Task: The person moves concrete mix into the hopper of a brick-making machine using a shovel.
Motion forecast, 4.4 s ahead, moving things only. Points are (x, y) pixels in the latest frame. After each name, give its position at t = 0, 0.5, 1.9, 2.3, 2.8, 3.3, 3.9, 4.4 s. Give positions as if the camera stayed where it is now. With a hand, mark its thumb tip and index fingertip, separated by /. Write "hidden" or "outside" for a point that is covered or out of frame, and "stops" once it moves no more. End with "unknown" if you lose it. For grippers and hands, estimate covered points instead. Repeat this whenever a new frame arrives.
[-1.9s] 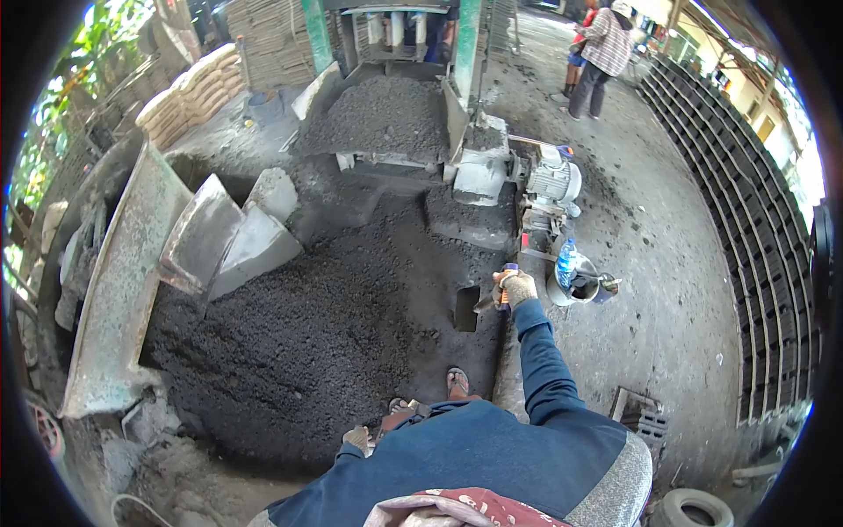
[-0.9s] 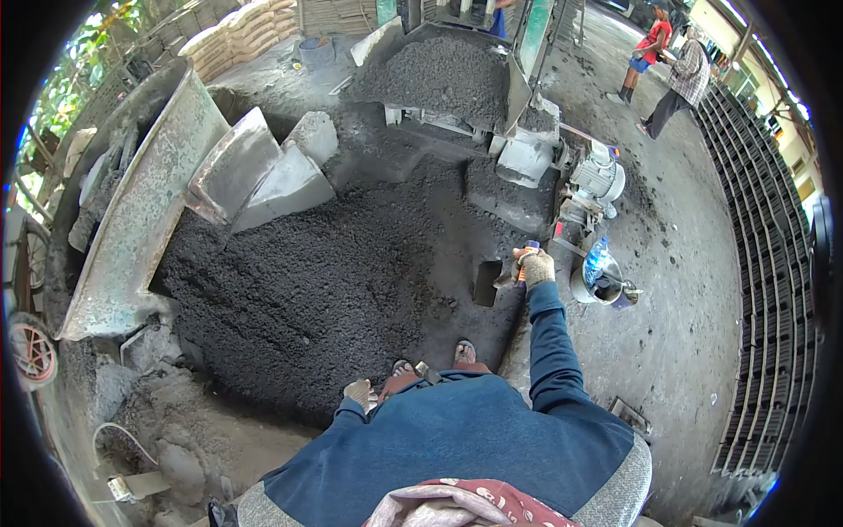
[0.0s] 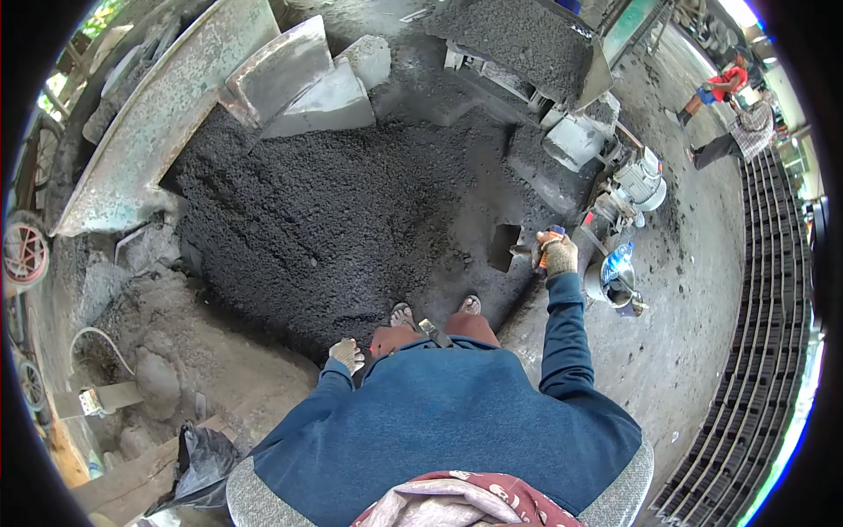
shovel with wooden shaft and blue-orange D-handle: (529, 250) (549, 222) (496, 109) (507, 132) (446, 95) (460, 107) (499, 124) (496, 195)
left hand: (349, 338)/(355, 340) (464, 232)/(468, 242) (485, 84)/(485, 88) (522, 141)/(519, 144) (465, 107)/(465, 111) (484, 129)/(484, 136) (503, 136)/(504, 141) (479, 177)/(483, 181)
right hand: (541, 232)/(545, 236) (545, 212)/(549, 213) (514, 113)/(512, 113) (547, 175)/(543, 173) (501, 127)/(498, 126) (517, 132)/(517, 134) (574, 143)/(574, 144) (590, 270)/(593, 267)

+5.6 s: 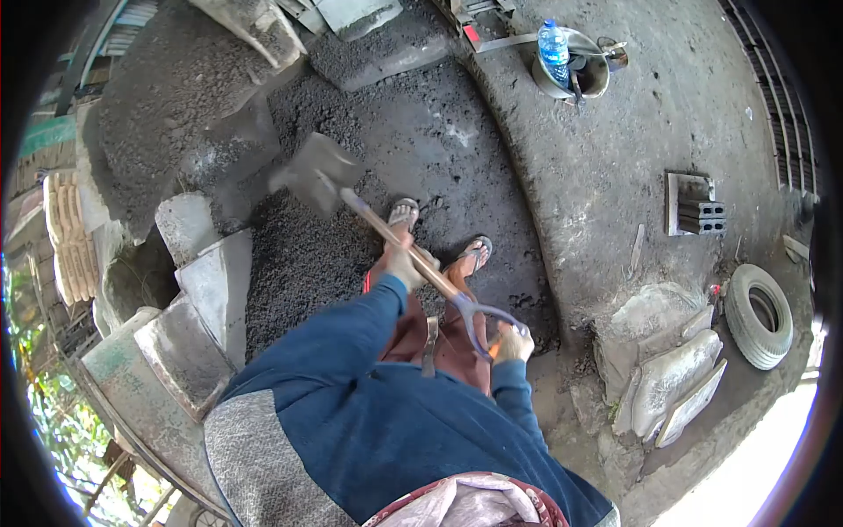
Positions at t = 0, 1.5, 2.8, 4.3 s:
shovel with wooden shaft and blue-orange D-handle: (398, 244) (428, 308) (388, 299) (361, 166)
left hand: (405, 235)/(416, 247) (397, 276)/(401, 284) (362, 266)/(369, 274) (376, 177)/(385, 184)
right hand: (502, 327)/(509, 322) (581, 341)/(585, 340) (553, 324)/(549, 310) (406, 234)/(408, 229)

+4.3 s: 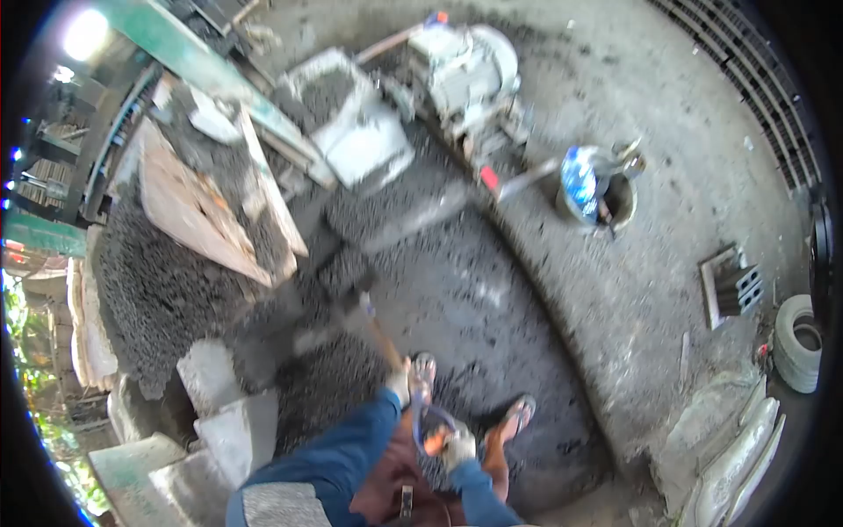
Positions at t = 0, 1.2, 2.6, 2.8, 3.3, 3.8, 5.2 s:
shovel with wooden shaft and blue-orange D-handle: (389, 353) (339, 453) (414, 503) (425, 503) (463, 499) (455, 518) (368, 476)
left hand: (407, 361)/(416, 367) (288, 481)/(303, 476) (364, 488)/(374, 495) (370, 486)/(381, 491) (406, 479)/(419, 485) (400, 499)/(411, 507) (318, 445)/(330, 454)
right hand: (444, 428)/(446, 421) (595, 416)/(592, 418) (584, 415)/(578, 406) (610, 420)/(606, 411) (644, 423)/(643, 415) (628, 442)/(628, 434) (563, 468)/(576, 455)

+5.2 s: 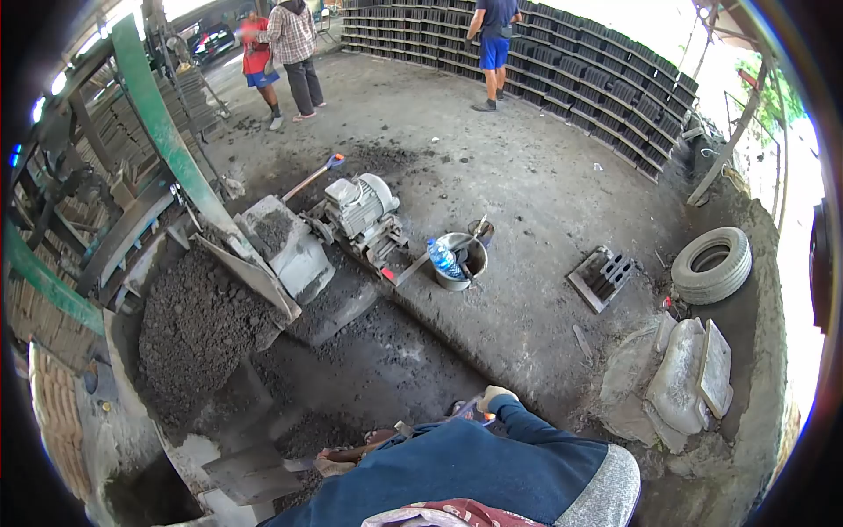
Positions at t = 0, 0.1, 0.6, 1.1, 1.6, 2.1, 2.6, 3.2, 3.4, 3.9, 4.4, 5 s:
shovel with wooden shaft and blue-orange D-handle: (358, 452) (358, 451) (349, 451) (341, 474) (370, 486) (399, 488) (399, 489) (406, 491) (406, 494) (403, 491) (376, 465) (330, 394)
left hand: (318, 448)/(328, 452) (324, 444)/(334, 448) (310, 449)/(320, 453) (298, 464)/(309, 467) (322, 485)/(335, 487) (350, 496)/(364, 497) (353, 496)/(368, 497) (360, 502)/(375, 502) (362, 502)/(376, 502) (359, 496)/(374, 498) (369, 463)/(376, 467) (309, 376)/(314, 383)
right hand: (481, 404)/(489, 398) (487, 403)/(494, 400) (457, 385)/(461, 391) (466, 429)/(469, 424) (471, 426)/(472, 422) (495, 421)/(495, 423) (499, 425)/(498, 422) (493, 418)/(497, 418) (492, 418)/(498, 419) (499, 422)/(500, 423) (526, 420)/(526, 419) (526, 417)/(521, 417)

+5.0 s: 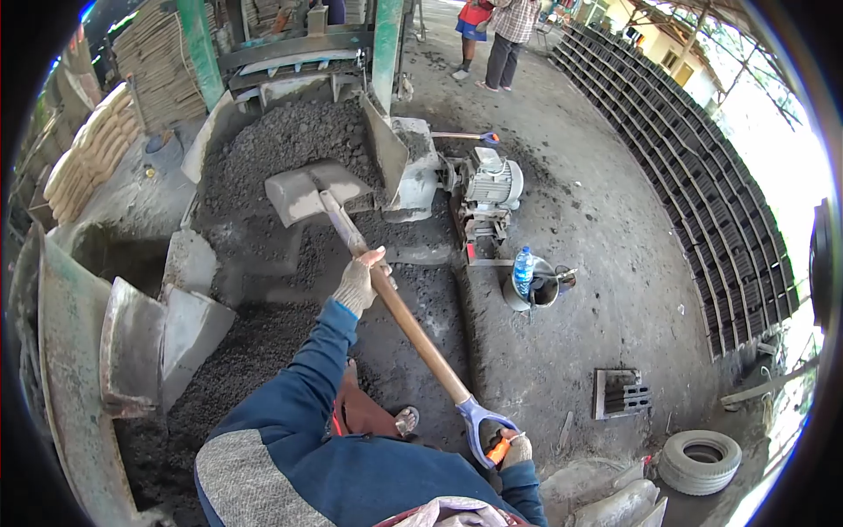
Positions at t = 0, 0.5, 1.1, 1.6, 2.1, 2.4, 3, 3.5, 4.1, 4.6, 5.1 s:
shovel with wooden shaft and blue-orange D-handle: (379, 279) (372, 283) (362, 253) (329, 182) (335, 215) (383, 293) (394, 320) (383, 307) (331, 172) (395, 202) (233, 136)
left hand: (380, 249)/(377, 258) (372, 252)/(371, 264) (333, 221)/(367, 233) (308, 154)/(332, 166) (334, 172)/(331, 184) (396, 285)/(391, 291) (414, 322)/(407, 328) (364, 281)/(394, 302) (322, 126)/(332, 138) (357, 160)/(383, 178) (255, 160)/(302, 150)
right hand: (502, 432)/(497, 430) (496, 439)/(487, 435) (519, 438)/(512, 437) (446, 342)/(436, 344) (463, 380)/(455, 378) (498, 463)/(495, 461) (512, 497)/(505, 496) (494, 497)/(493, 491) (387, 286)/(387, 289) (677, 353)/(691, 342) unknown

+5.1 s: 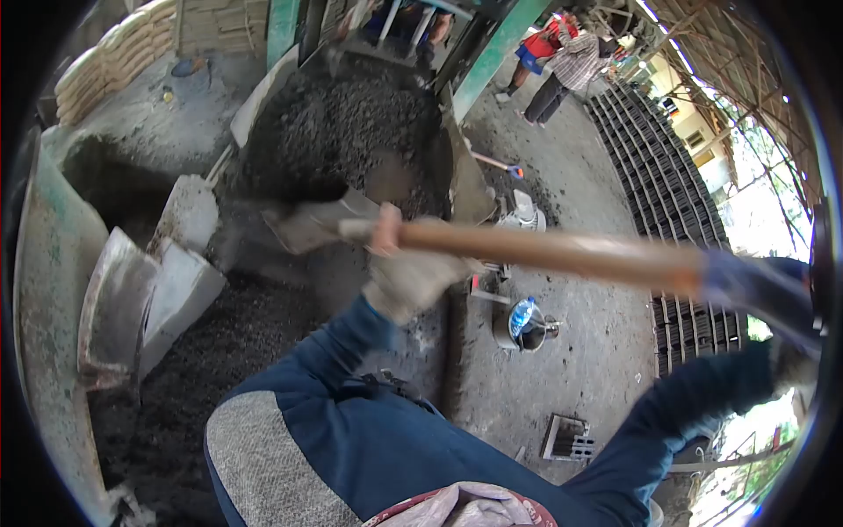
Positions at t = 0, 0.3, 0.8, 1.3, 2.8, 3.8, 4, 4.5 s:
shovel with wooden shaft and blue-orange D-handle: (487, 242) (428, 171) (403, 232) (413, 258) (422, 457) (404, 484) (375, 506) outside
left hand: (398, 202)/(466, 222) (372, 136)/(392, 149) (429, 225)/(423, 233) (410, 201)/(404, 210) (362, 469)/(369, 470) outside outside outside

